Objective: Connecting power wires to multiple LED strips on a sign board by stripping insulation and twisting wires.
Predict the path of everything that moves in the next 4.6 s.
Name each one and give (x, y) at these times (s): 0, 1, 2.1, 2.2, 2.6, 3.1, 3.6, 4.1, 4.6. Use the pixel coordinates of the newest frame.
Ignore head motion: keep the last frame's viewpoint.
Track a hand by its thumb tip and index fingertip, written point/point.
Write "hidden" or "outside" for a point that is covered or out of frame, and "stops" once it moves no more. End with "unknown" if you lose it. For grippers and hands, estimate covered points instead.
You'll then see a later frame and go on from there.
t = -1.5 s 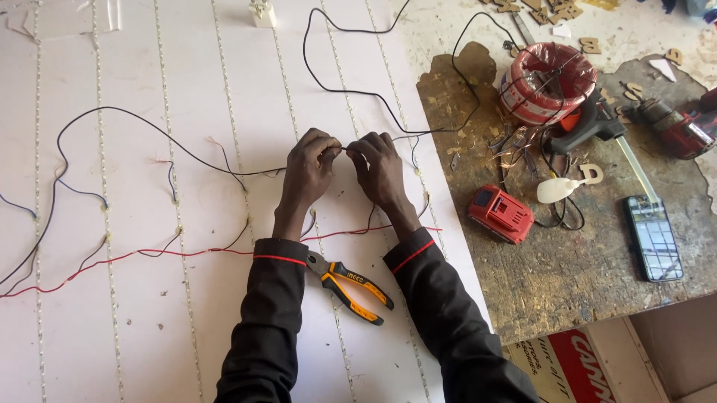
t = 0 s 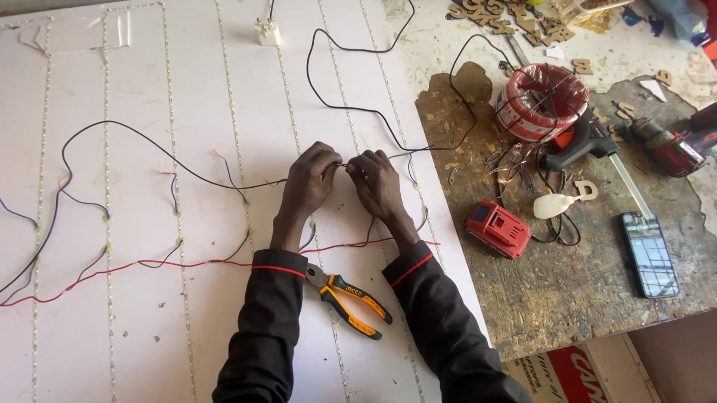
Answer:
orange and black pliers: (339, 296) (339, 296) (339, 296) (339, 296) (339, 296) (339, 296) (327, 292) (316, 252) (315, 238)
long black wire: (343, 165) (344, 164) (337, 166) (332, 164) (303, 173) (284, 176) (279, 169) (272, 169) (281, 173)
left hand: (338, 162)/(342, 162) (341, 161)/(346, 165) (323, 166)/(325, 175) (313, 164)/(313, 175) (269, 182)/(273, 185) (211, 224)/(216, 213) (252, 165)/(262, 169) (262, 174)/(268, 166) (266, 175)/(268, 175)
right hand: (347, 164)/(349, 171) (349, 163)/(352, 169) (346, 165)/(349, 168) (348, 165)/(351, 167) (346, 166)/(348, 171) (354, 161)/(349, 147) (326, 319)/(337, 282) (306, 260)/(307, 238) (305, 264)/(317, 238)

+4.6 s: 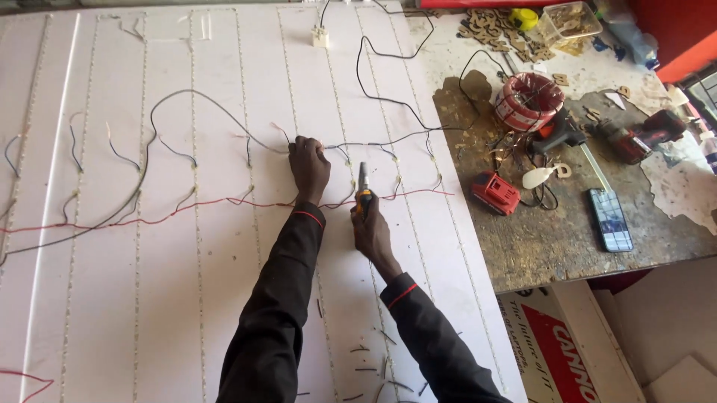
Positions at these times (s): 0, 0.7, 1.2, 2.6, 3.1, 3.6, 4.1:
orange and black pliers: (363, 193) (349, 200) (350, 201) (340, 164) (344, 163) (346, 171) (331, 251)
long black wire: (333, 147) (330, 150) (329, 147) (318, 136) (326, 137) (329, 140) (333, 136)
left hand: (318, 150)/(319, 150) (315, 153)/(317, 152) (316, 150)/(318, 150) (306, 128)/(312, 124) (311, 126)/(320, 126) (339, 149)/(342, 146) (336, 137)/(337, 140)
right hand: (353, 213)/(361, 197) (343, 223)/(352, 195) (344, 216)/(341, 191) (331, 181)/(328, 160) (339, 176)/(343, 155) (338, 170)/(337, 162) (331, 164)/(335, 147)

